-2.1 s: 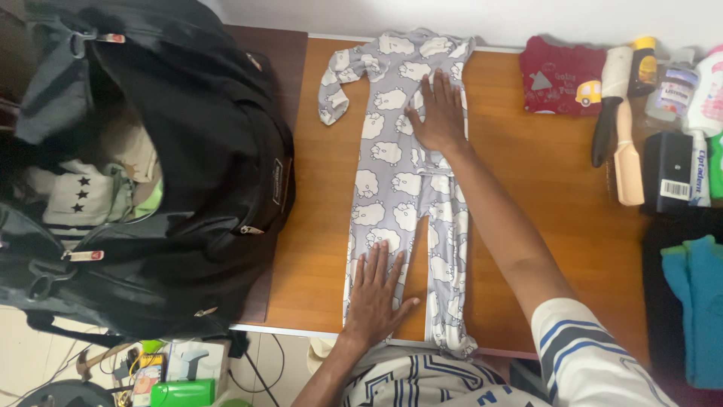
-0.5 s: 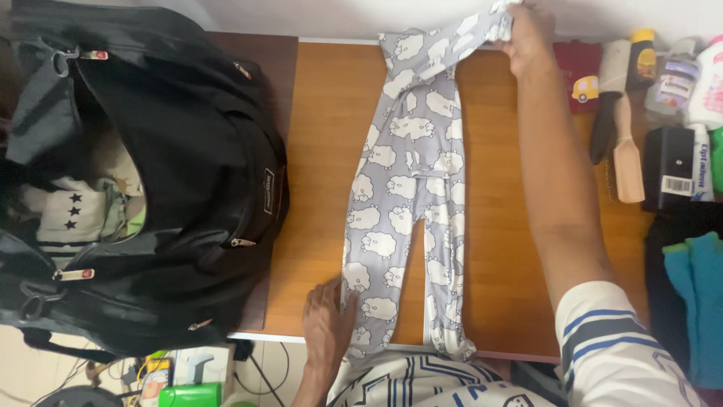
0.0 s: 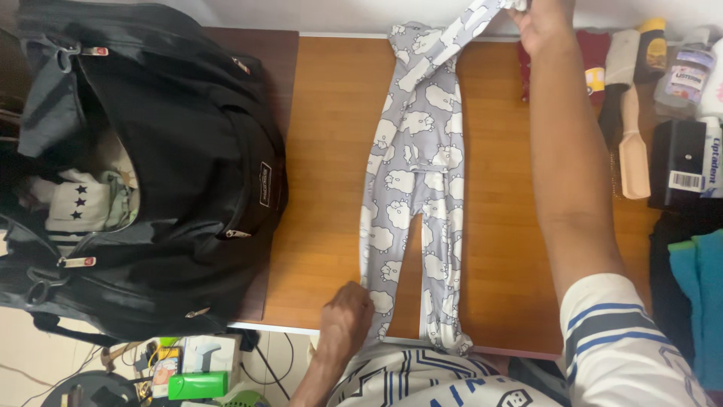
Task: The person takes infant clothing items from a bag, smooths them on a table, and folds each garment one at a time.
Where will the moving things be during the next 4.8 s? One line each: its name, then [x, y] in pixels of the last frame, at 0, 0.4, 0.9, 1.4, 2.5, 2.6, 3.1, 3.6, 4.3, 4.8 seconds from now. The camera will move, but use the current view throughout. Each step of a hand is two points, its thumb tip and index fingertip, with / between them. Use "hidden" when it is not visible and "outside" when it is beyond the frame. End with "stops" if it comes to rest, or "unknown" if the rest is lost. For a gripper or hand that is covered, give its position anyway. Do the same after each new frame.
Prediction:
left hand: [367, 300]/[364, 302] [385, 300]/[381, 299] [385, 311]/[376, 297] [381, 314]/[368, 300] [421, 245]/[405, 215] [420, 244]/[406, 217] [413, 246]/[410, 237] [416, 251]/[411, 244] [419, 256]/[411, 242] [419, 259]/[410, 241]

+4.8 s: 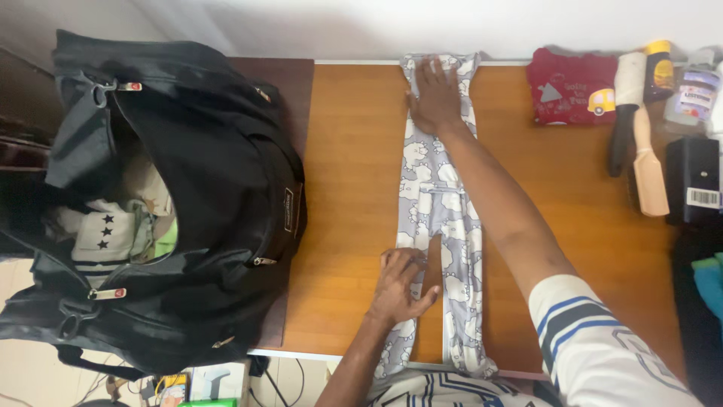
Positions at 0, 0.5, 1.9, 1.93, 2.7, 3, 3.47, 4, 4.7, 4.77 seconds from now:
gray sheep-print baby romper: [438, 201] [438, 201] [436, 213] [436, 213] [436, 213] [440, 212] [443, 218] [448, 231] [437, 179] [439, 177]
left hand: [437, 287]/[426, 268] [427, 275]/[425, 266] [385, 372]/[375, 374] [385, 374]/[376, 375] [371, 375]/[390, 356] [379, 373]/[395, 361] [400, 382]/[401, 366] [415, 334]/[422, 326] [420, 181]/[412, 175] [420, 182]/[413, 174]
right hand: [405, 93]/[415, 63] [413, 106]/[418, 76] [405, 308]/[390, 300] [404, 308]/[392, 302] [486, 366]/[472, 356] [491, 385]/[469, 363] [476, 384]/[471, 375] [491, 324]/[483, 326] [471, 169]/[472, 162] [469, 178]/[472, 165]

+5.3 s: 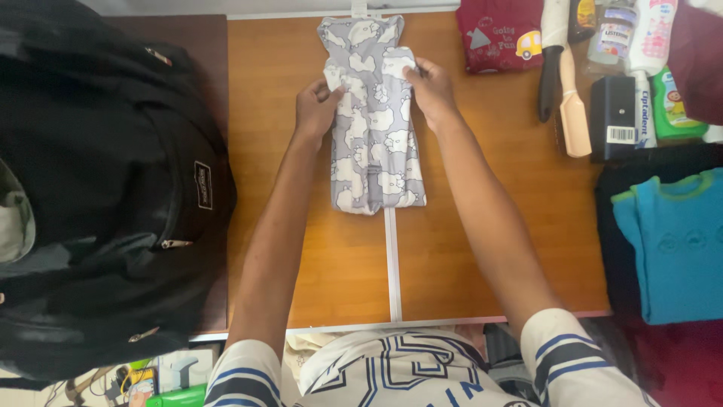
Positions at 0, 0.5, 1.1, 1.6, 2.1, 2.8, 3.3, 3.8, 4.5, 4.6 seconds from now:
gray sheep-print baby romper: [372, 120] [372, 115] [367, 107] [369, 106] [362, 98] [369, 110] stops
left hand: [344, 91]/[342, 84] [358, 75]/[357, 61] [355, 44]/[352, 33] [362, 53]/[351, 38] [339, 74]/[333, 46] [370, 119]/[359, 97] [359, 54]/[348, 51] [343, 51]/[336, 46] [342, 63]/[346, 49] [345, 57]/[346, 43]
right hand: [404, 71]/[403, 61] [397, 71]/[398, 47] [371, 45]/[373, 31] [383, 55]/[387, 38] [361, 101]/[357, 67] [386, 79]/[389, 66] [371, 80]/[377, 67] [390, 67]/[390, 67] [376, 58]/[381, 41] [385, 60]/[394, 40]

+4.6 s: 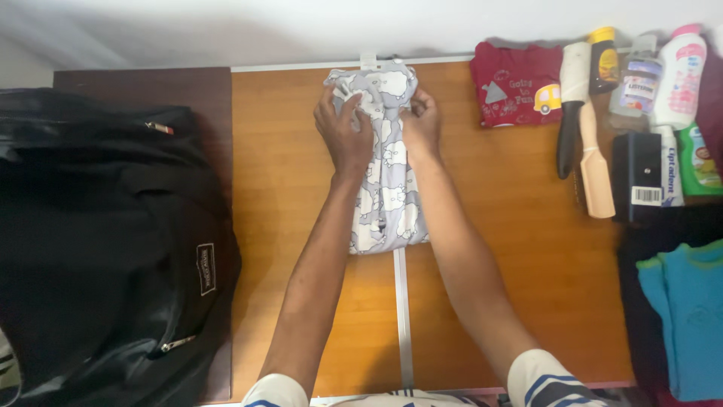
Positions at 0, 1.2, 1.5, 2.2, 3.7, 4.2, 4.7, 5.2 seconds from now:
gray sheep-print baby romper: [383, 163] [384, 167] [384, 167] [395, 281] [391, 262] [391, 262] [471, 272] [426, 274]
left hand: [359, 113]/[361, 99] [370, 257]/[368, 216] [362, 263]/[366, 231] [368, 361]/[370, 345] [389, 274]/[377, 234] [422, 308]/[418, 266] [482, 315]/[488, 283] [380, 311]/[380, 265]
right hand: [399, 109]/[408, 89] [405, 99]/[420, 66] [418, 243]/[401, 211] [450, 344]/[438, 335] [393, 270]/[391, 237] [445, 287]/[456, 256] [487, 295]/[475, 264] [405, 304]/[420, 261]

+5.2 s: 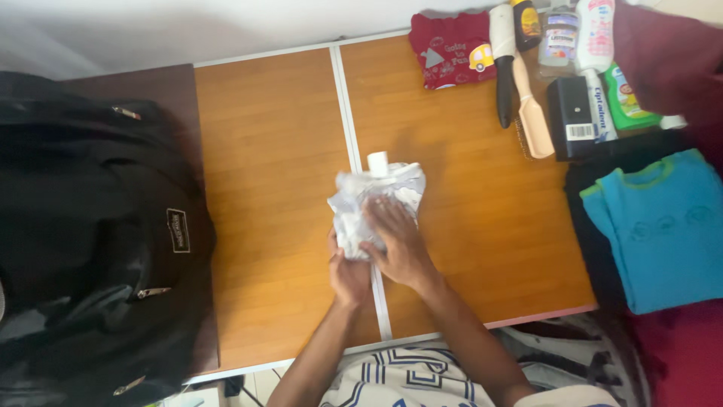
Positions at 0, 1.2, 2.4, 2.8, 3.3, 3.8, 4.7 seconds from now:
gray sheep-print baby romper: [376, 209] [370, 218] [364, 217] [375, 223] [432, 182] [471, 17] [447, 31]
left hand: [342, 252]/[343, 218] [339, 219]/[335, 223] [346, 245]/[328, 238] [363, 251]/[353, 251] [418, 193]/[413, 189] [442, 60]/[435, 46] [416, 97]/[417, 64]
right hand: [362, 240]/[370, 200] [405, 213]/[404, 205] [399, 210]/[409, 199] [400, 223]/[406, 216] [455, 179]/[455, 166] [498, 19]/outside [439, 26]/outside

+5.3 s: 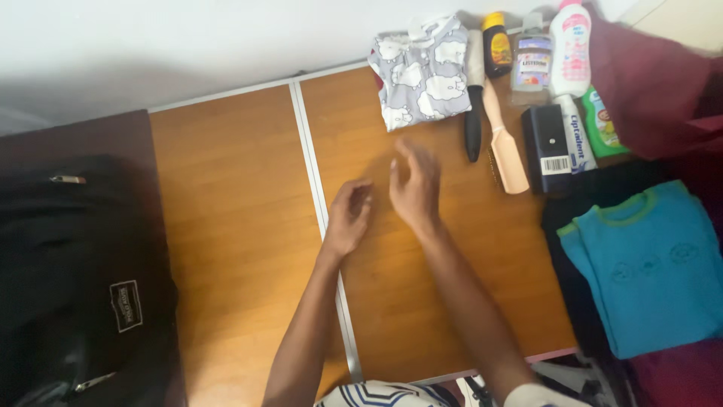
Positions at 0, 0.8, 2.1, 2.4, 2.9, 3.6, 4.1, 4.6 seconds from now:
green baby onesie with eye print: hidden hidden outside outside outside [359, 297] [399, 291] [367, 323]
left hand: [371, 202]/[372, 182] [140, 369]/[131, 369] outside outside outside [244, 352]/[230, 340] [352, 331]/[341, 302] [303, 339]/[307, 333]
right hand: [395, 159]/[400, 142] [219, 323]/[211, 318] outside outside [244, 342]/[240, 323] [427, 266]/[418, 269] [477, 283]/[459, 277] [445, 328]/[449, 299]

